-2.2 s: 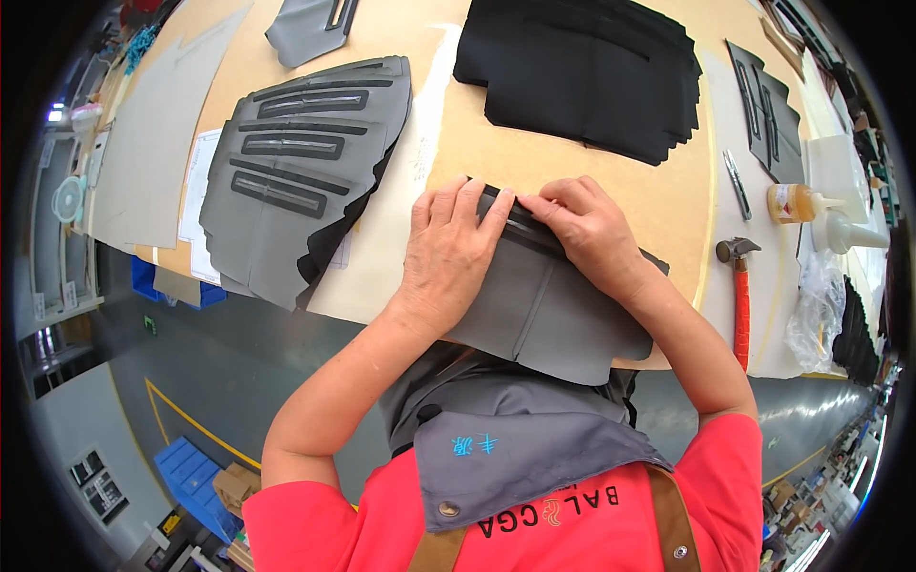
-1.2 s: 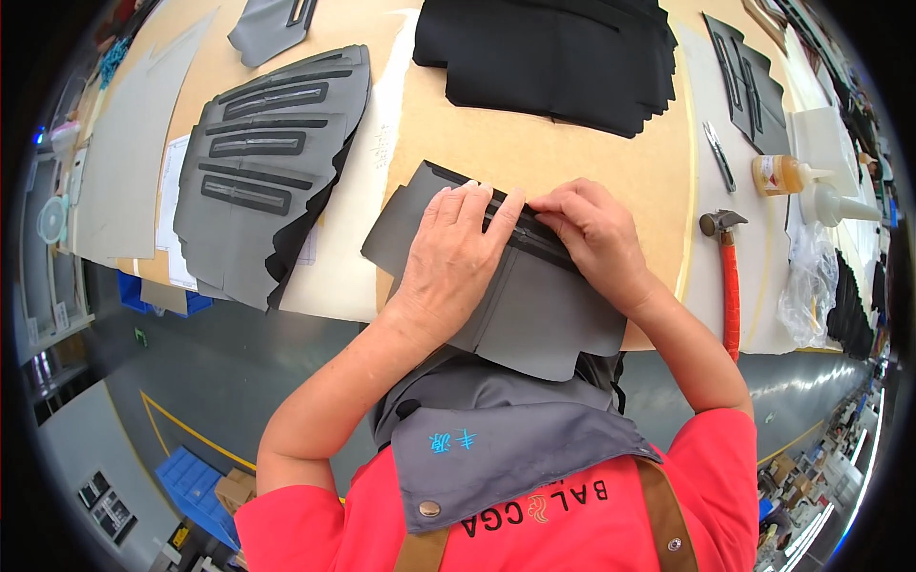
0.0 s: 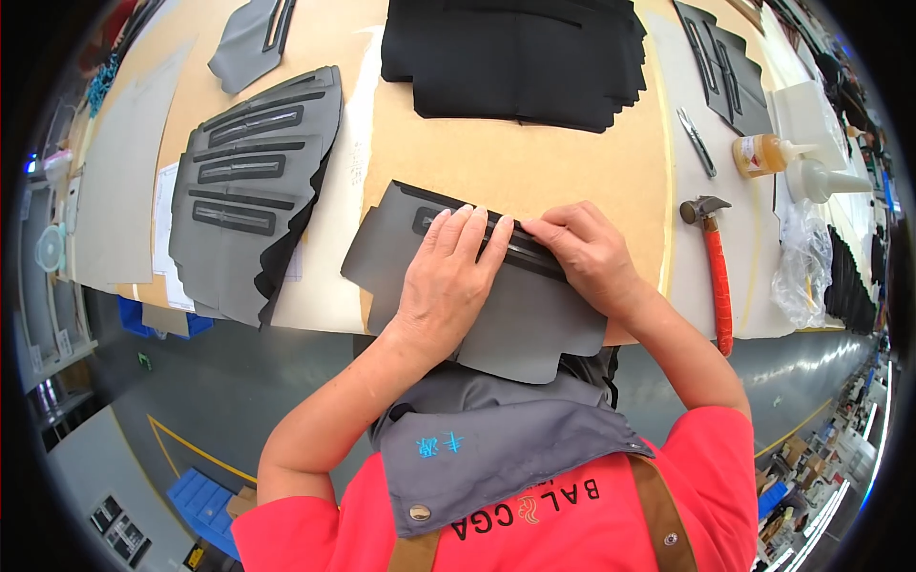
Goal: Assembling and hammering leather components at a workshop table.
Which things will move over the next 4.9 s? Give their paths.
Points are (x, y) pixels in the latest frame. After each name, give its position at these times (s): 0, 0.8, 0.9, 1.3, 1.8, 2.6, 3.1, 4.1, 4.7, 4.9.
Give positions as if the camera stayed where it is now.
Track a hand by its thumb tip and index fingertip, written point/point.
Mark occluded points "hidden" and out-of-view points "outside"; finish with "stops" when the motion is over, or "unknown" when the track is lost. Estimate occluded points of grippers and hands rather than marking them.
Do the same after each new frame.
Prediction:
grey leather panel with slot: (475, 286) (477, 293) (476, 291) (475, 289) (493, 280) (505, 257) (526, 258) (514, 259) stops
metal thread snips: (697, 143) (697, 143) (697, 143) (697, 143) (697, 143) (697, 143) (697, 143) (681, 124) (550, 237) (525, 245)
left hand: (477, 260)/(506, 218) (503, 273)/(537, 230) (505, 274)/(540, 231) (524, 276)/(553, 235) (470, 218)/(476, 189) (480, 220)/(470, 216) (473, 220)/(466, 234) (474, 219)/(469, 227) stops
right hand: (554, 250)/(532, 224) (576, 255)/(559, 237) (577, 255)/(559, 240) (592, 261)/(576, 246) (604, 211)/(585, 199) (520, 256)/(524, 244) (507, 273)/(528, 259) (676, 143)/(684, 139) (569, 241)/(562, 216) (527, 259)/(533, 233)

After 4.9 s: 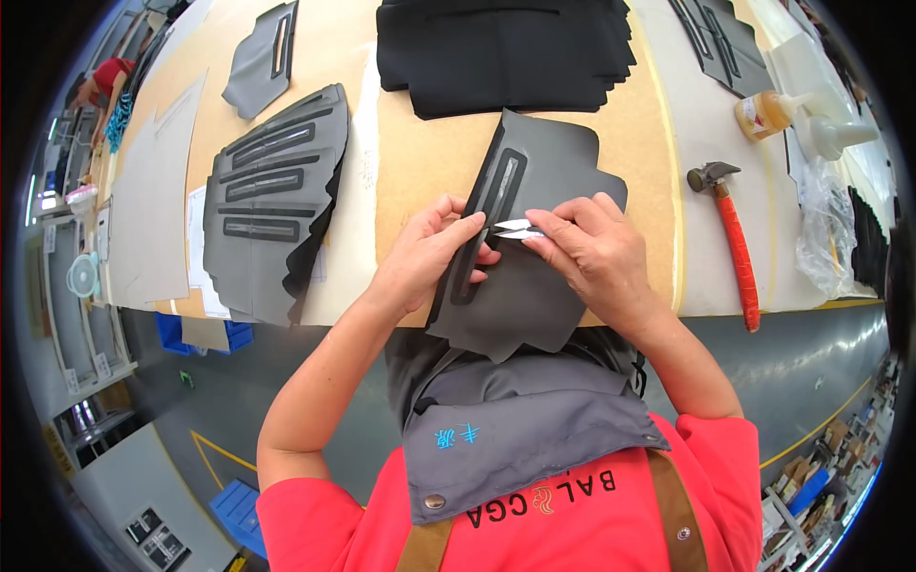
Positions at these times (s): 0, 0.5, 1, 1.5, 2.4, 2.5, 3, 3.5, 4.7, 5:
grey leather panel with slot: (527, 246) (525, 246) (525, 242) (499, 229) (520, 255) (522, 255) (514, 262) (523, 311) (528, 264) (529, 262)
metal thread snips: (530, 229) (516, 230) (590, 189) (626, 183) (655, 119) stops
left hand: (482, 211)/(480, 218) (482, 214)/(479, 217) (477, 217)/(478, 223) (449, 196)/(454, 201) (424, 209)/(429, 195) (436, 222)/(436, 205) (399, 255)/(425, 218) (323, 262)/(431, 220) (441, 221)/(437, 214) (442, 221)/(437, 213)
right hand: (535, 243)/(537, 217) (521, 247)/(522, 218) (547, 181)/(555, 213) (594, 156)/(586, 168) (599, 203)/(595, 195) (602, 204)/(596, 196) (624, 212)/(590, 199) (649, 228)/(615, 226) (602, 219)/(614, 216) (609, 217)/(618, 217)

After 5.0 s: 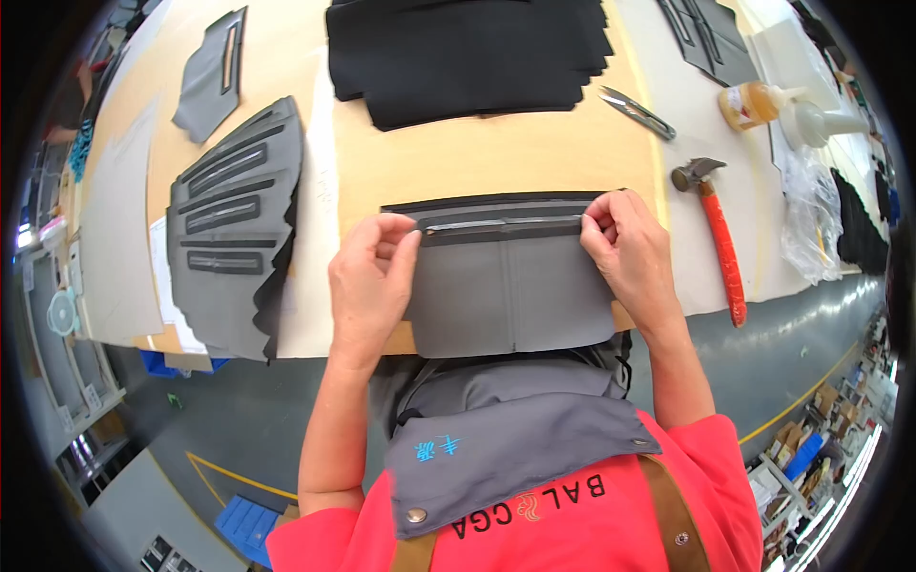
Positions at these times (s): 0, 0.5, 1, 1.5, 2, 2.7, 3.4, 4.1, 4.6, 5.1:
grey leather panel with slot: (507, 275) (497, 283) (490, 296) (489, 295) (488, 293) (499, 284) (507, 260) stops
left hand: (412, 237)/(406, 229) (544, 223)/(531, 181) (537, 248)/(520, 244) (535, 248)/(523, 246) (535, 246)/(525, 241) (540, 267)/(542, 246) (525, 274)/(533, 261) (421, 213)/(408, 213) stops
right hand: (589, 221)/(599, 220) (586, 223)/(584, 218) (565, 240)/(567, 229) (557, 247)/(566, 235) (559, 241)/(567, 236) (578, 217)/(588, 215) (603, 201)/(610, 189) (532, 243)/(545, 234) (534, 240)/(548, 235) (534, 239)/(553, 235)

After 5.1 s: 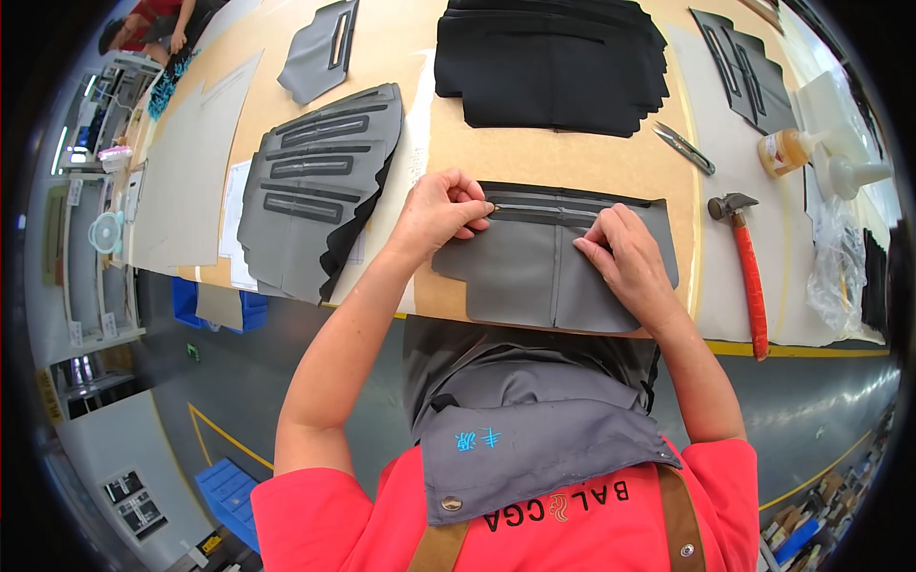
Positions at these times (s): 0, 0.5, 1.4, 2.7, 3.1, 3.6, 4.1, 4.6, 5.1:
grey leather panel with slot: (555, 259) (551, 261) (548, 266) (551, 271) (547, 275) (544, 272) (544, 275) stops
left hand: (492, 207)/(479, 202) (487, 205)/(479, 198) (493, 207)/(487, 201) (488, 215)/(479, 212) (492, 215)/(478, 210) (475, 211)/(470, 200) (482, 244)/(501, 216) (481, 261)/(506, 229) (489, 268)/(514, 234)
right hand: (584, 244)/(602, 243) (560, 236)/(573, 225) (527, 222)/(538, 214) (526, 234)/(511, 219) (530, 242)/(509, 218) (527, 244)/(502, 216) (539, 245)/(522, 222) (550, 254)/(532, 228) (558, 260)/(538, 242)

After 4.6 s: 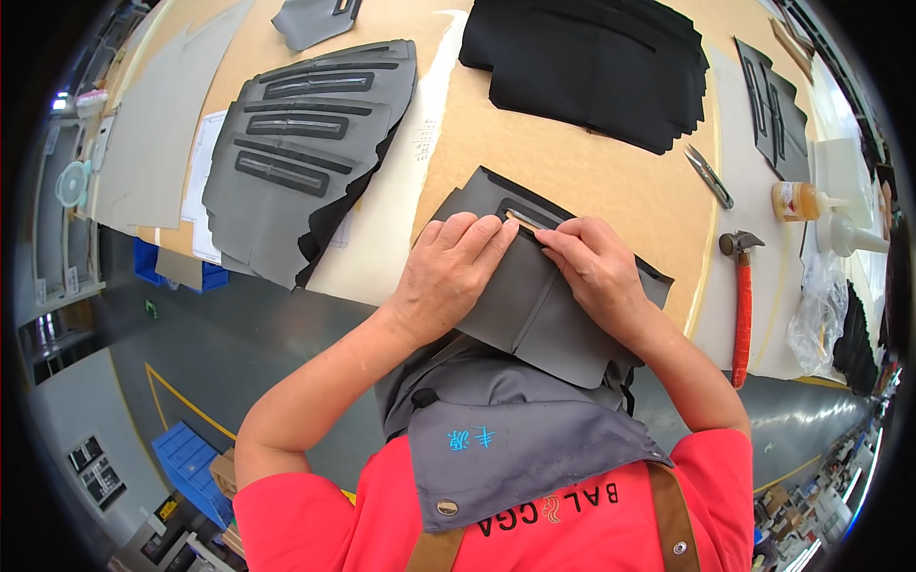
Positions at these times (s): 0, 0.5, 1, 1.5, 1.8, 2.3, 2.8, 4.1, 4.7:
grey leather panel with slot: (544, 283) (545, 286) (541, 285) (536, 288) (536, 289) (536, 292) (535, 294) stops
left hand: (482, 257)/(515, 227) (489, 266)/(523, 233) (500, 275)/(537, 238) (507, 286)/(540, 249) (510, 290)/(543, 251) (524, 300)/(552, 260) (525, 302)/(555, 262) (538, 318)/(571, 281) (549, 328)/(578, 292)
right hand: (557, 260)/(543, 231) (564, 267)/(548, 246) (568, 265)/(562, 247) (575, 283)/(558, 255) (580, 281)/(573, 260) (587, 295)/(572, 264) (591, 297)/(577, 271) (605, 309)/(596, 293) (607, 313)/(603, 301)

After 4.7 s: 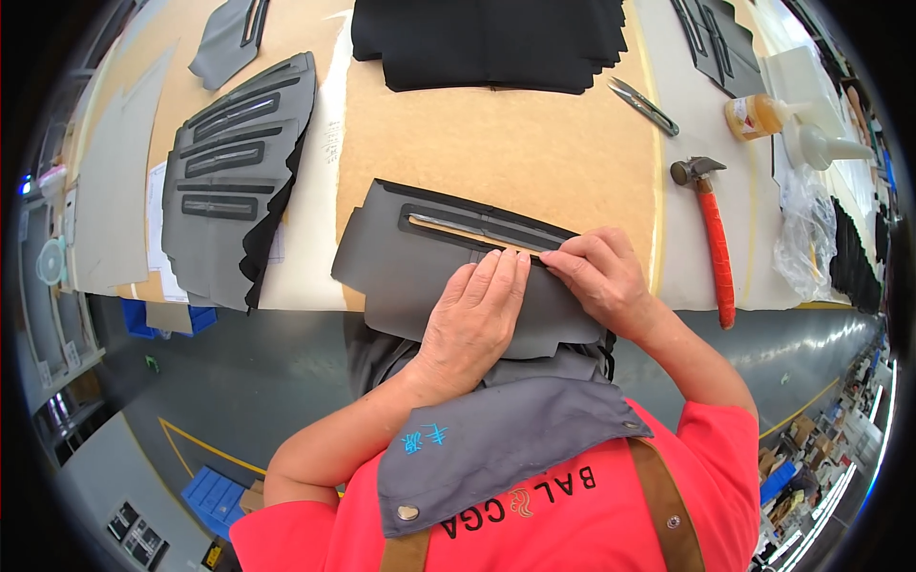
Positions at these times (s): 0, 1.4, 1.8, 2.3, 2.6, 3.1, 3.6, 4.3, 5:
grey leather panel with slot: (472, 273) (468, 276) (469, 276) (468, 274) (467, 249) (440, 200) stops
left hand: (500, 299)/(521, 256) (501, 307)/(535, 263) (498, 310)/(534, 266) (497, 309)/(530, 265) (485, 295)/(519, 270) (410, 200)/(427, 174) (451, 223)/(456, 198) (454, 228)/(461, 205) (453, 221)/(462, 202)
right hand: (560, 272)/(550, 260) (584, 292)/(562, 272) (580, 293)/(556, 275) (560, 291)/(552, 270) (550, 264)/(546, 242) (530, 241)/(527, 220) (533, 212)/(538, 202) (539, 219)/(553, 211) (542, 216)/(557, 209)

